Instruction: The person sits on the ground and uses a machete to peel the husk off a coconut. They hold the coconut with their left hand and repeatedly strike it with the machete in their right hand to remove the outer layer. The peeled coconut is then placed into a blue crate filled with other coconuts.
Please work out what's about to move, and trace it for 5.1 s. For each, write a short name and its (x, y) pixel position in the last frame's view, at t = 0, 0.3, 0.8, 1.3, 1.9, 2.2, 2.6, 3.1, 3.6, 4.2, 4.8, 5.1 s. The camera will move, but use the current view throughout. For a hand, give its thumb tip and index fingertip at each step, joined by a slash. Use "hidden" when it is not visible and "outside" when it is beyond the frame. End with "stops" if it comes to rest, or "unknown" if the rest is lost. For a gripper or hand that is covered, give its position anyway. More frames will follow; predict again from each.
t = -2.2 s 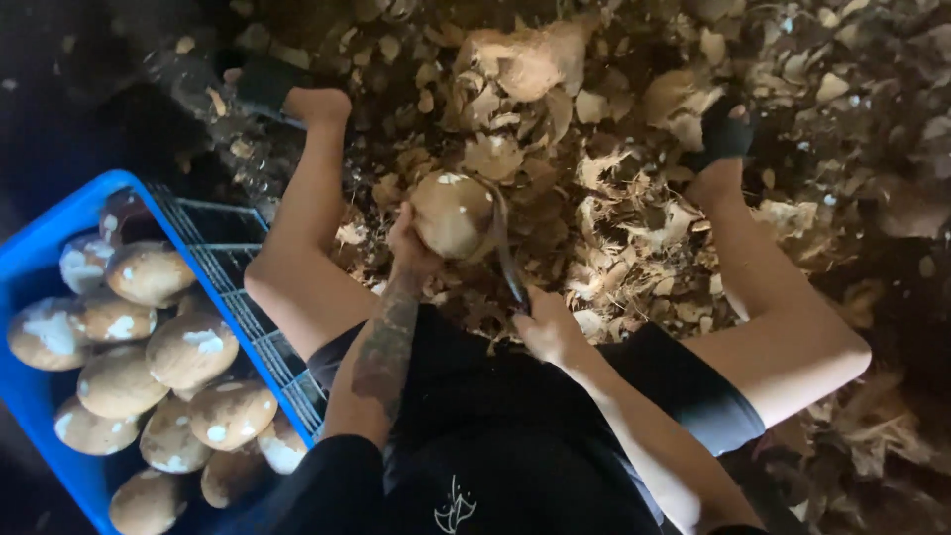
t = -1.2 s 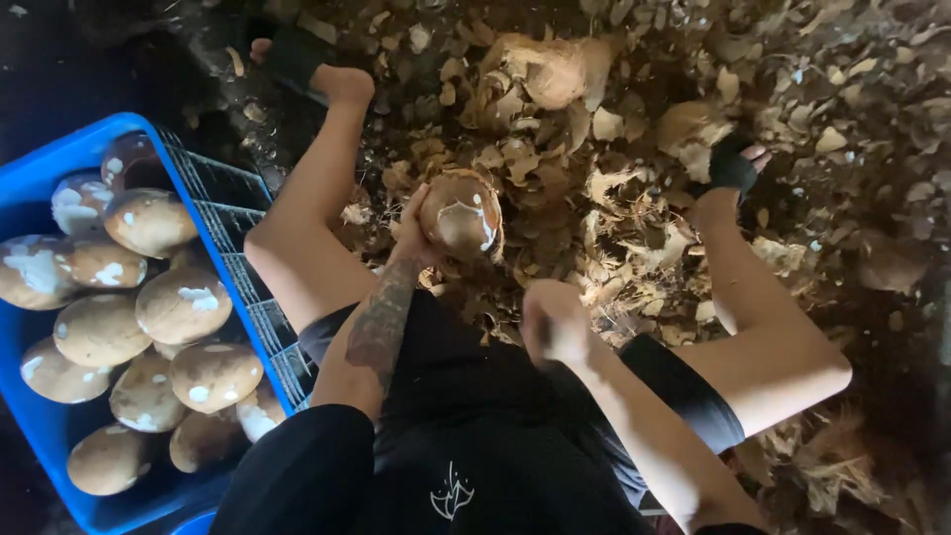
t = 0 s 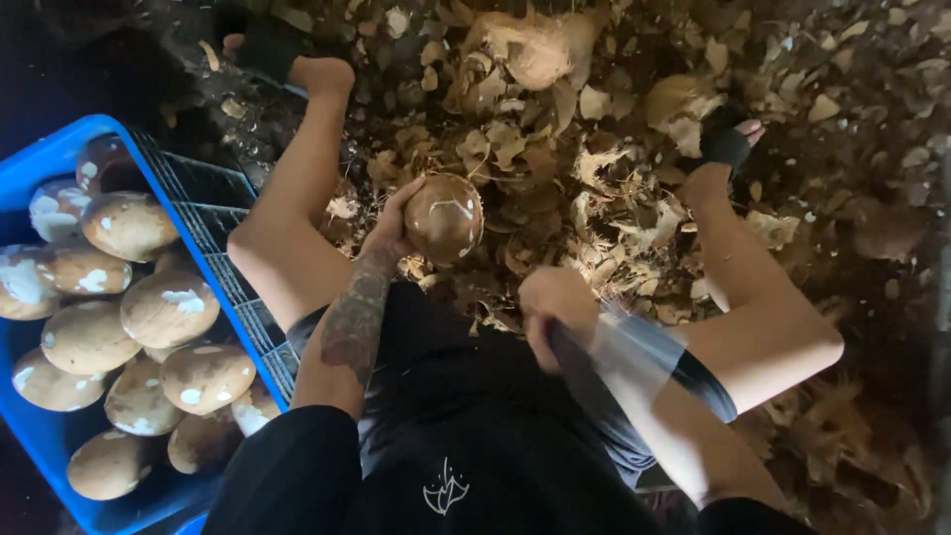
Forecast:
white-spotted peeled coconut: (444, 217) (444, 219) (445, 217) (436, 203) (450, 216) (460, 206) (457, 215) (449, 204) (434, 210) (430, 209) (449, 189) (451, 188)
curved machete: (602, 372) (518, 256) (503, 245) (475, 255) (501, 244) (502, 267) (604, 376) (537, 245) (536, 252) (527, 260) (713, 239) (745, 271)
left hand: (422, 171)/(444, 187) (411, 178)/(436, 181) (439, 189)/(444, 181) (388, 172)/(432, 165) (420, 177)/(438, 173) (439, 198)/(446, 173) (443, 189)/(440, 170) (408, 188)/(440, 171) (381, 175)/(426, 168) (385, 170)/(429, 165) (396, 171)/(438, 167) (399, 173)/(441, 172)
right hand: (522, 314)/(526, 321) (534, 312)/(527, 293) (517, 302)/(520, 301) (488, 321)/(497, 295) (508, 303)/(505, 296) (499, 344)/(496, 341) (518, 336)/(518, 333) (513, 342)/(521, 335) (533, 298)/(531, 307) (526, 307)/(525, 318) (557, 334)/(574, 338) (571, 345)/(582, 349)

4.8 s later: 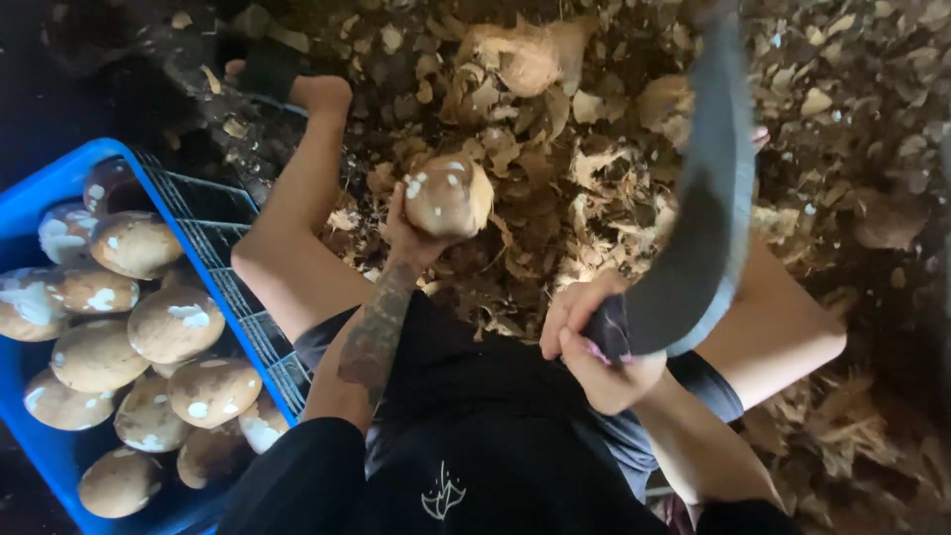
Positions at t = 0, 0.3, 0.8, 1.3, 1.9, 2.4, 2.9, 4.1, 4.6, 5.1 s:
white-spotted peeled coconut: (447, 198) (448, 196) (459, 178) (440, 197) (431, 203) (424, 194) (423, 210) (452, 205) stops
curved machete: (706, 230) (738, 260) (611, 305) (642, 379) (645, 396) (677, 296) (565, 214) (536, 244) (607, 342) (533, 235)
left hand: (394, 181)/(435, 176) (397, 183)/(438, 181) (420, 154)/(448, 158) (403, 174)/(435, 178) (390, 184)/(418, 181) (381, 178)/(417, 175) (366, 182)/(414, 173) (412, 174)/(443, 180) (397, 196)/(416, 200) (401, 190)/(430, 185)
right hand: (557, 333)/(574, 335) (571, 342)/(582, 346) (569, 312)/(562, 315) (515, 309)/(526, 315) (516, 308)/(528, 299) (527, 292)/(546, 302) (516, 299)/(527, 306) (507, 316)/(514, 309) (500, 329)/(503, 325) (498, 309)/(507, 305)

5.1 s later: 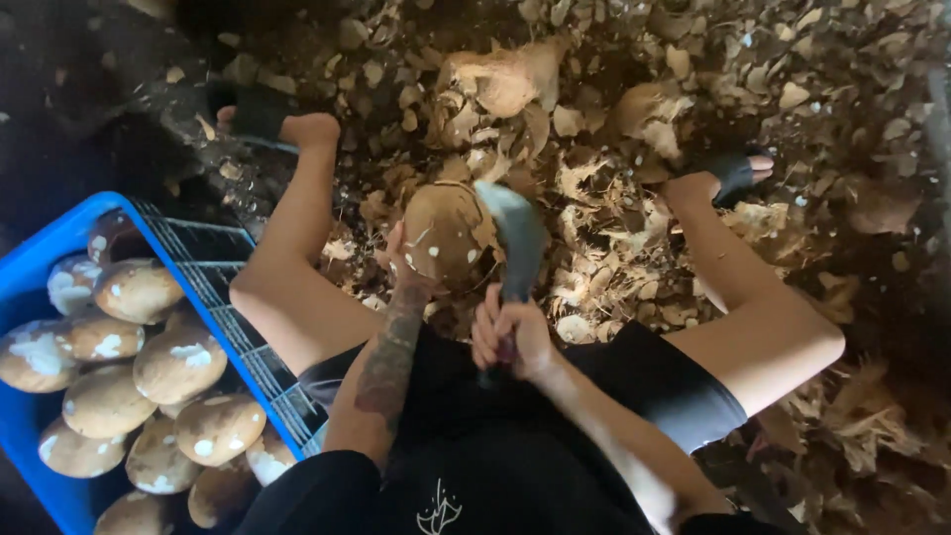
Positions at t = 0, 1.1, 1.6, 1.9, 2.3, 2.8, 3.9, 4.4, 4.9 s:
white-spotted peeled coconut: (444, 232) (448, 262) (446, 249) (442, 252) (439, 249) (425, 242) (430, 228) (420, 225) (424, 237)
curved machete: (520, 250) (536, 308) (522, 309) (553, 252) (488, 277) (464, 288) (508, 306) (540, 221) (507, 263)
left hand: (392, 215)/(420, 208) (416, 236)/(436, 237) (414, 224)/(431, 227) (402, 222)/(419, 225) (394, 219)/(418, 216) (363, 220)/(401, 221) (395, 210)/(418, 213) (371, 204)/(404, 195) (393, 212)/(411, 209)
right hand: (491, 325)/(500, 321) (554, 340)/(551, 345) (541, 330)/(548, 344) (544, 323)/(546, 331) (503, 334)/(507, 335) (482, 348)/(494, 315) (501, 331)/(502, 333) (484, 335)/(501, 327) (528, 323)/(528, 321)

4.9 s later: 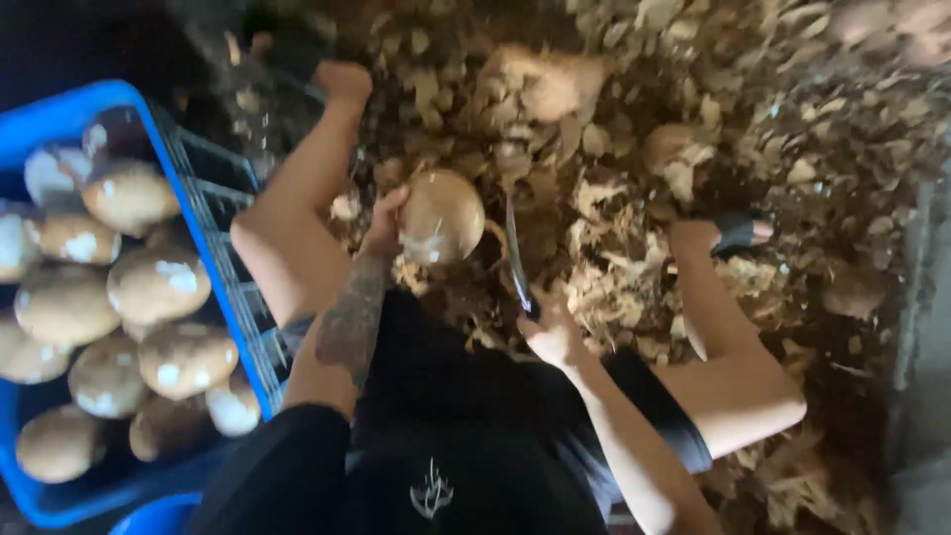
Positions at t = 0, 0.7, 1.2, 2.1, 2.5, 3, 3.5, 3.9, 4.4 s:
white-spotted peeled coconut: (440, 215) (461, 220) (465, 211) (459, 207) (148, 228) outside outside stops
curved machete: (516, 260) (498, 294) (488, 271) hidden hidden hidden hidden hidden (524, 293)
left hand: (413, 183)/(429, 186) (433, 178)/(455, 192) (446, 161)/(454, 193) (428, 168)/(446, 164) (111, 212)/(132, 166) outside outside (412, 250)/(411, 247) (450, 294)/(446, 292)
right hand: (523, 322)/(523, 321) (517, 327)/(510, 305) (511, 318)/(513, 308) (487, 206)/(511, 177) (228, 234)/(231, 155) (164, 408)/(66, 356) (274, 246)/(243, 205) (548, 276)/(550, 273) (510, 342)/(529, 336)

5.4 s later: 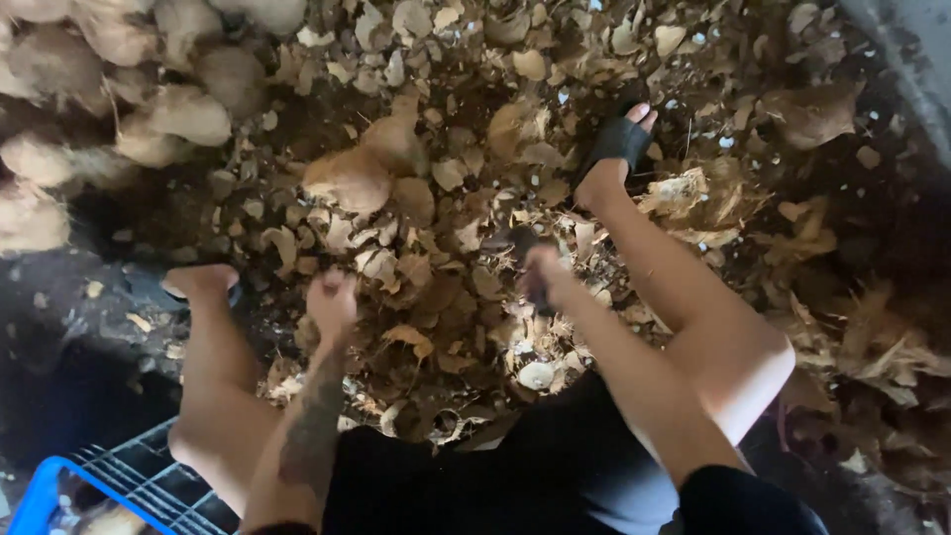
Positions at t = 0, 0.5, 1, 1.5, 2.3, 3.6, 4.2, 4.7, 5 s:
curved machete: (529, 260) (707, 126) (703, 139) (441, 260) (394, 390) (459, 297) (474, 310) stops
fibrous brown coconut: (519, 131) (519, 131) (504, 145) (407, 315) (358, 356) (352, 364) (406, 395) (395, 409) (381, 401)
tuft of husk fibers: hidden hidden hidden hidden hidden hidden hidden (401, 390) (589, 285)
left hand: (357, 281)/(348, 282) (525, 156)/(482, 109) (516, 143)/(496, 120) (371, 310)/(396, 304) (304, 361)/(327, 346) (295, 366)/(343, 338) (381, 353)/(420, 355) (421, 413)/(428, 365) (352, 400)/(395, 374)
right hand: (525, 263)/(521, 274) (667, 171)/(684, 151) (670, 170)/(677, 160) (440, 324)/(450, 274) (378, 477)/(391, 491) (459, 352)/(466, 338) (381, 365)/(374, 376) (433, 329)/(405, 370) (643, 296)/(623, 190)

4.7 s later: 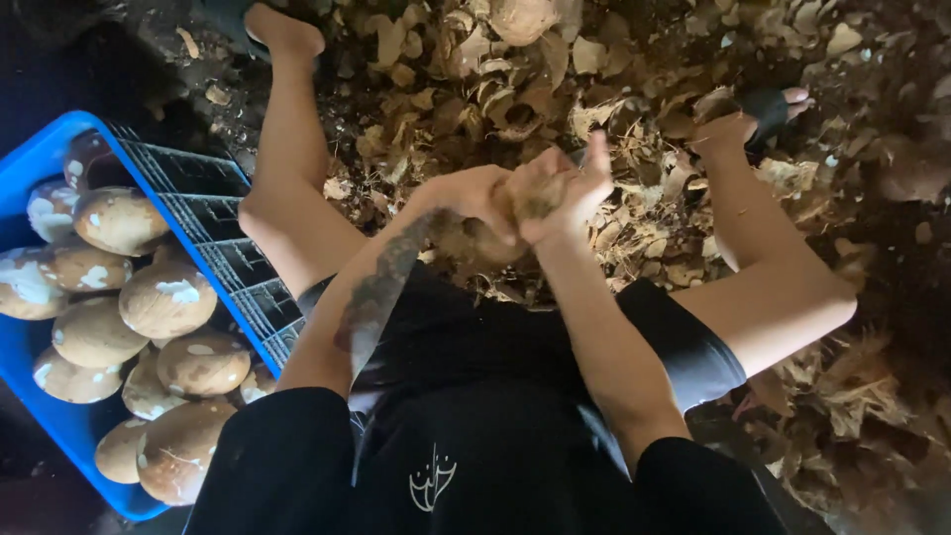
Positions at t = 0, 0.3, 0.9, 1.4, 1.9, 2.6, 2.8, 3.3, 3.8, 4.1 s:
curved machete: (572, 186) (572, 186) (572, 186) (572, 186) (572, 186) (572, 186) (566, 196) (571, 177) (644, 299) (506, 242)
fibrous brown coconut: (490, 226) (472, 217) (479, 220) (489, 223) (447, 192) (437, 214) (449, 208) (439, 206) (434, 182) (436, 181)
tuft of husk fibers: (541, 193) (828, 144) hidden hidden hidden hidden hidden hidden hidden hidden
tuft of husk fibers: hidden hidden (517, 212) (708, 174) (885, 156) hidden hidden hidden hidden hidden
left hand: (512, 241)/(528, 206) (462, 194)/(500, 196) (467, 177)/(510, 200) (486, 217)/(507, 192) (433, 221)/(429, 154) outside (396, 133)/(440, 127) (391, 166)/(428, 180) (402, 144)/(410, 165) (405, 155)/(429, 156)
right hand: (613, 144)/(558, 174) outside/(913, 66) (513, 184)/(507, 202) (782, 176)/(767, 111) (867, 146)/(883, 155) (666, 165)/(671, 164) (548, 241)/(557, 228) (541, 221)/(551, 205) (522, 320)/(529, 322) (513, 293)/(509, 286)

